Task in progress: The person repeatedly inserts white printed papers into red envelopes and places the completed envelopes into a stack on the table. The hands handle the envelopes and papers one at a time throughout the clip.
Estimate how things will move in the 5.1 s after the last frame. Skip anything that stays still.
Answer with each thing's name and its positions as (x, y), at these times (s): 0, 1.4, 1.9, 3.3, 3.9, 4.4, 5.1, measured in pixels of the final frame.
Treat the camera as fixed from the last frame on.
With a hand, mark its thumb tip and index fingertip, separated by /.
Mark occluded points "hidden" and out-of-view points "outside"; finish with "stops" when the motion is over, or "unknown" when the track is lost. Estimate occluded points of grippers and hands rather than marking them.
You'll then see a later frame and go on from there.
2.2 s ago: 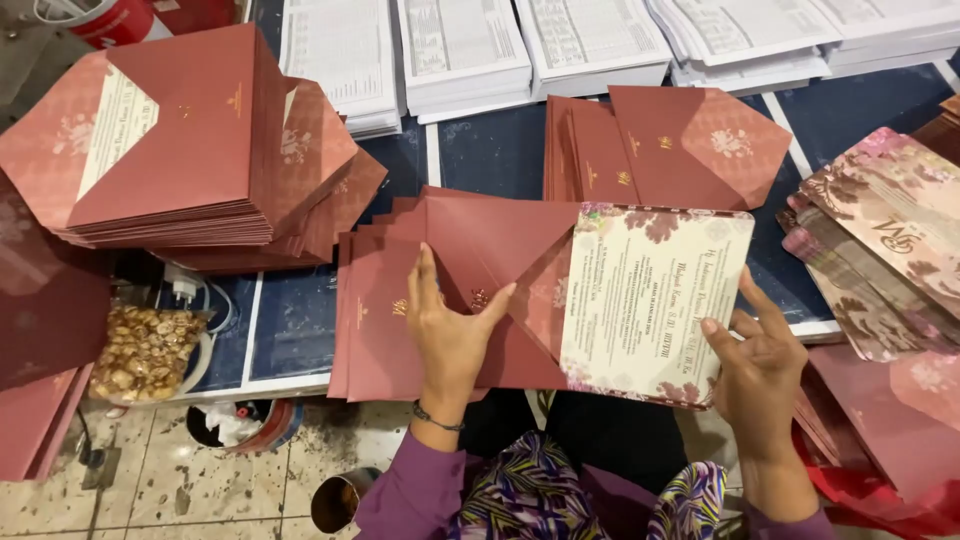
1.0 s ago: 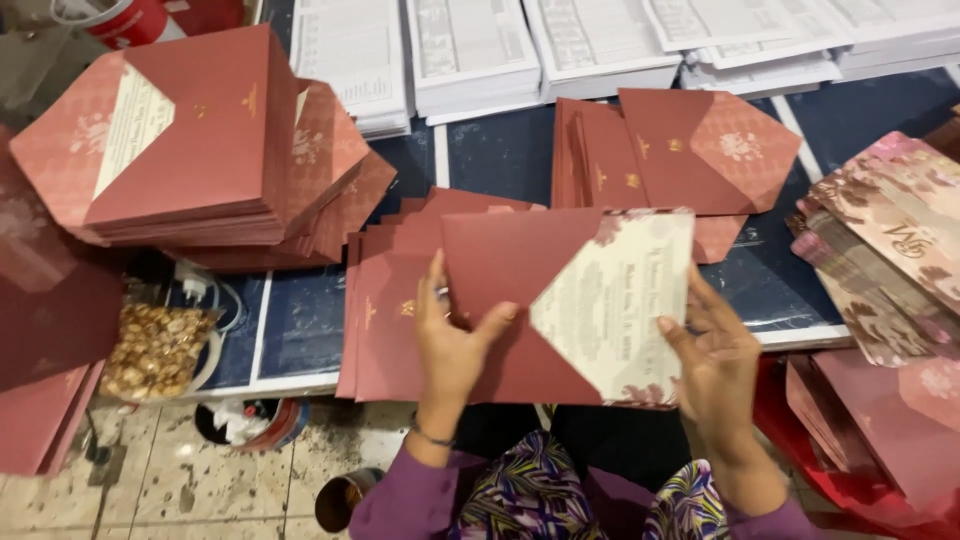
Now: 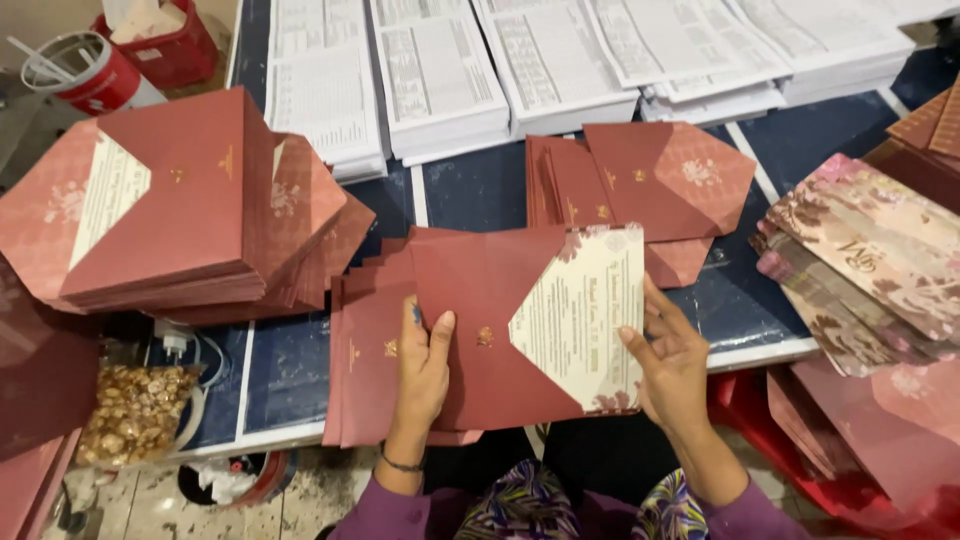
red envelope: (507, 330) (504, 337) (532, 337) (386, 328) hidden hidden hidden
red envelope: (666, 179) (666, 179) (666, 179) (520, 317) (472, 352) (460, 335) (514, 340)
floral invitation card: (867, 247) (867, 247) (867, 247) (867, 247) (898, 233) (675, 288) (574, 340)
left hand: (448, 313)/(444, 289) (445, 324)/(438, 293) (467, 327)/(459, 293) (451, 333)/(440, 304) (463, 334)/(394, 279) (457, 318)/(362, 270) (512, 332)/(424, 281)
right hand: (622, 330)/(647, 275) (613, 341)/(635, 290) (577, 343)/(600, 294) (678, 365)/(656, 299) (889, 265)/(881, 264) (731, 332)/(775, 291) (604, 353)/(626, 306)

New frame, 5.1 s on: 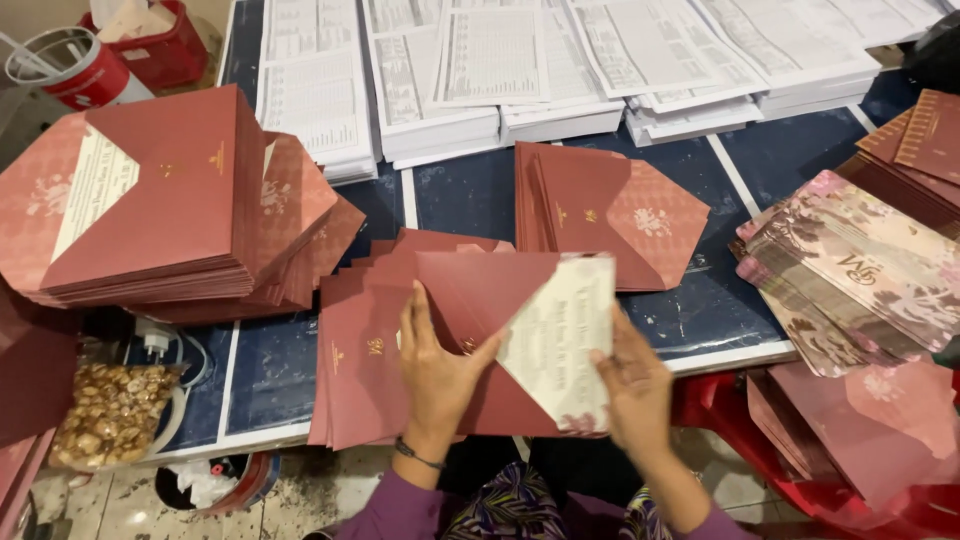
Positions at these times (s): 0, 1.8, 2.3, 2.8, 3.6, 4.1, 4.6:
red envelope: (502, 342) hidden hidden hidden (384, 352) stops
floral invitation card: (561, 342) hidden hidden hidden (402, 360) stops
red envelope: (618, 214) hidden (449, 329) (425, 329) (478, 323) (499, 322) (539, 352)
floral invitation card: (858, 262) (858, 262) (858, 262) (860, 255) (882, 233) (623, 341) (572, 354)
right hand: (590, 356)/(611, 310) (823, 290)/(896, 242) (847, 306)/(864, 275) (861, 235)/(909, 224) (954, 294)/outside (686, 353)/(706, 309) (596, 366)/(614, 325)

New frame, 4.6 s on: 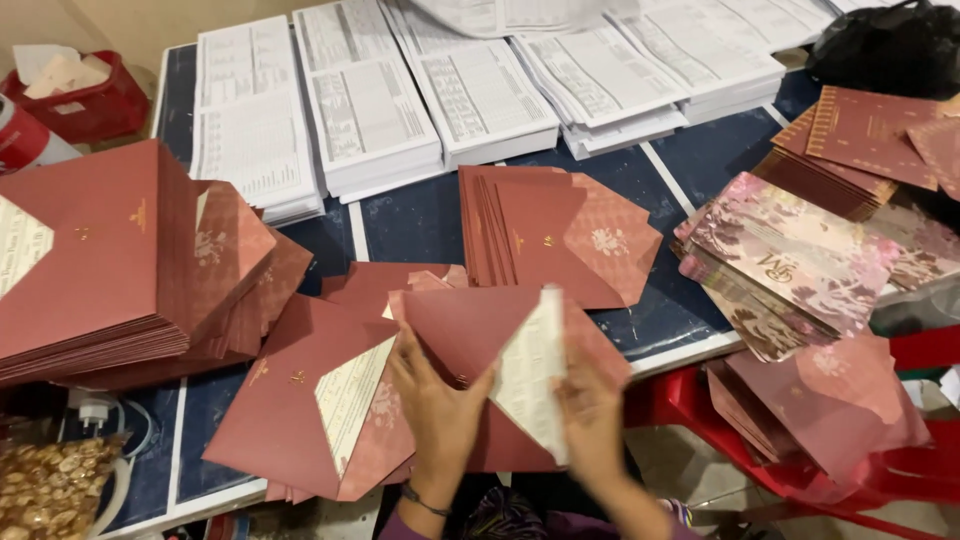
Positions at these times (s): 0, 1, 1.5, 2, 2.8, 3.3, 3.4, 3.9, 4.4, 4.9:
red envelope: (495, 375) (320, 403) hidden hidden hidden hidden hidden hidden hidden hidden
floral invitation card: (531, 372) (362, 364) hidden hidden hidden hidden hidden hidden hidden hidden
red envelope: (578, 240) (492, 343) (399, 392) (398, 379) (443, 364) (470, 374) (423, 362) (409, 381) stops
floral invitation card: (792, 255) (792, 255) (792, 245) (809, 239) (565, 353) (509, 369) (465, 350) (360, 375) stops
red envelope: hidden (565, 226) (565, 226) (565, 226) (565, 226) (565, 226) (565, 226) (563, 238) (509, 339) (396, 347)
left hand: (492, 362)/(396, 321) (417, 350)/(399, 318) (399, 383)/(309, 342) (369, 366)/(285, 338) (469, 343)/(379, 304) (475, 358)/(380, 314) (427, 349)/(337, 322) (362, 349)/(323, 324) (498, 338)/(384, 295) (382, 339)/(275, 323)
right hand: (553, 382)/(567, 339) (520, 425)/(522, 377) (779, 289)/(780, 289) (818, 286)/(806, 262) (623, 362)/(622, 346) (526, 378)/(536, 349) (534, 356)/(535, 356) (575, 288)/(591, 264) (524, 409)/(529, 412) (763, 287)/(800, 297)

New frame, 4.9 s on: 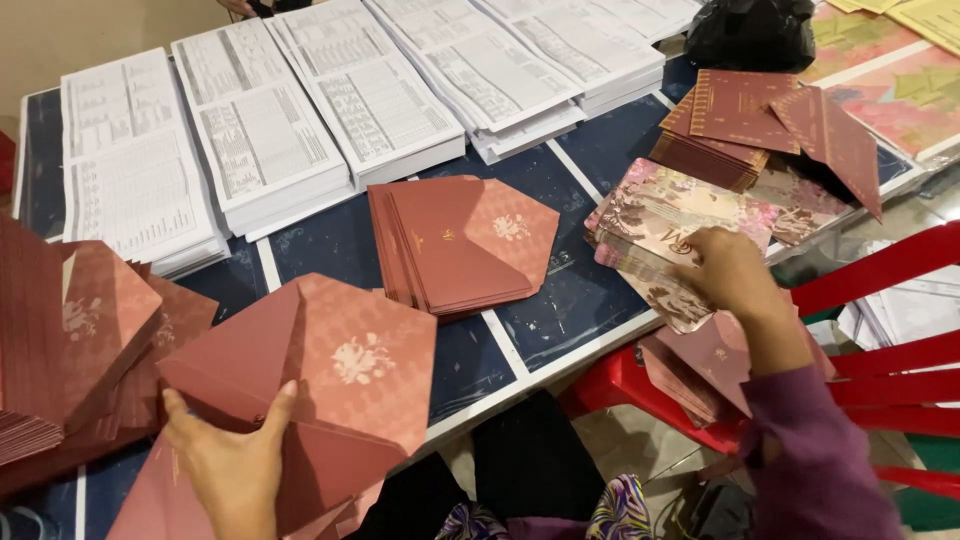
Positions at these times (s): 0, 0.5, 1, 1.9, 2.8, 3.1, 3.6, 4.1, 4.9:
red envelope: (307, 393) (324, 398) (359, 389) (365, 415) (196, 495) (196, 495) (196, 495) (196, 495) hidden
floral invitation card: (690, 225) (689, 224) (518, 332) (405, 396) (282, 434) (282, 434) (282, 434) (282, 434) hidden
red envelope: (477, 237) (477, 237) (477, 237) (477, 237) (422, 374) (345, 403) (346, 394) (341, 399) (273, 427)
floral invitation card: hidden hidden (671, 241) (671, 241) (671, 241) (671, 241) (670, 220) (489, 351) (302, 415)
left hand: (289, 388)/(162, 393) (307, 387)/(185, 392) (373, 370)/(256, 358) (365, 399)/(256, 383) (409, 370)/(301, 334) (326, 393)/(203, 379) (345, 380)/(244, 363) (380, 379)/(266, 354) (292, 411)/(186, 403)
right hand: (664, 268)/(696, 273) (711, 236)/(709, 237) (583, 344)/(577, 347) (454, 393)/(446, 374) (448, 458)/(465, 449) (629, 264)/(662, 242) (729, 263)/(731, 238) (556, 347)/(566, 292) (465, 350)/(479, 294)

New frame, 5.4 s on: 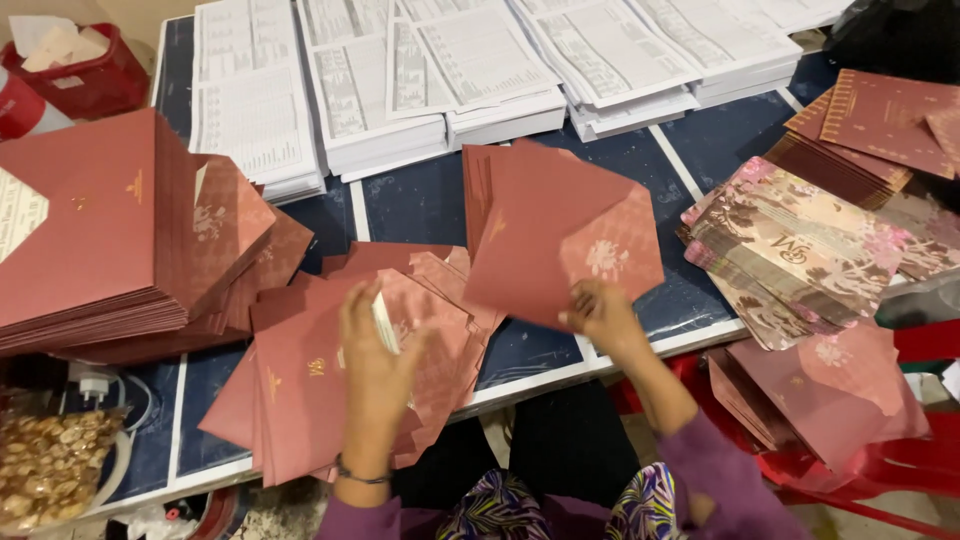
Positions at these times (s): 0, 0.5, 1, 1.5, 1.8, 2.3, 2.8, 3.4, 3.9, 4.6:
red envelope: (562, 240) (489, 323) (407, 339) (391, 321) (413, 324) (428, 341) (420, 343) (417, 358) (435, 358) (291, 393)
floral invitation card: (798, 240) (798, 240) (788, 236) (780, 229) (788, 239) (783, 241) (684, 276) (535, 346) (476, 352) (353, 352)
left hand: (435, 320)/(376, 278) (461, 318)/(362, 273) (378, 330)/(272, 302) (363, 324)/(262, 299) (390, 321)/(288, 294) (427, 326)/(331, 293) (441, 323)/(341, 296) (478, 336)/(376, 294) (454, 348)/(353, 310) (399, 336)/(328, 294)
right hand: (560, 320)/(569, 308) (652, 340)/(649, 320) (823, 183)/(847, 190) (754, 249)/(807, 203) (762, 284)/(774, 259) (760, 291)/(775, 270) (750, 314)/(792, 284) (592, 355)/(600, 306) (498, 373)/(508, 321) (568, 302)/(584, 274)

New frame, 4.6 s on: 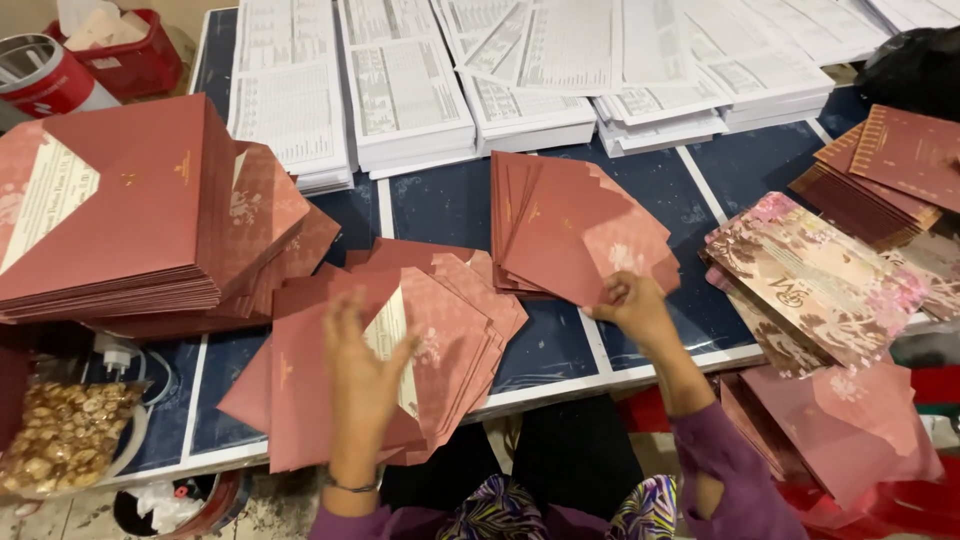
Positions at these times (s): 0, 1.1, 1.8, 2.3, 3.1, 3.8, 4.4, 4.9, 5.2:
red envelope: (588, 240) (440, 314) (411, 304) (371, 310) (434, 320) (477, 333) (465, 345) (473, 359) (484, 360)
floral invitation card: (813, 279) (809, 276) (829, 276) (829, 276) (839, 259) (612, 338) (569, 352) (588, 358) (580, 358)
pair of red envelopes: (578, 240) (531, 432) (539, 416) (653, 194) (582, 206) stops
left hand: (423, 335)/(358, 288) (408, 315)/(331, 294) (373, 310)/(321, 300) (350, 314)/(330, 302) (399, 318)/(335, 300) (488, 332)/(399, 290) (471, 340)/(389, 299) (402, 316)/(408, 329) (425, 321)/(418, 326)
right hand: (586, 315)/(603, 288) (722, 336)/(747, 333) (576, 468)/(578, 457) (708, 250)/(724, 241) (837, 286)/(826, 281) (664, 356)/(674, 338) (624, 359)/(639, 322) (648, 369)/(662, 325) (643, 367)/(653, 323)

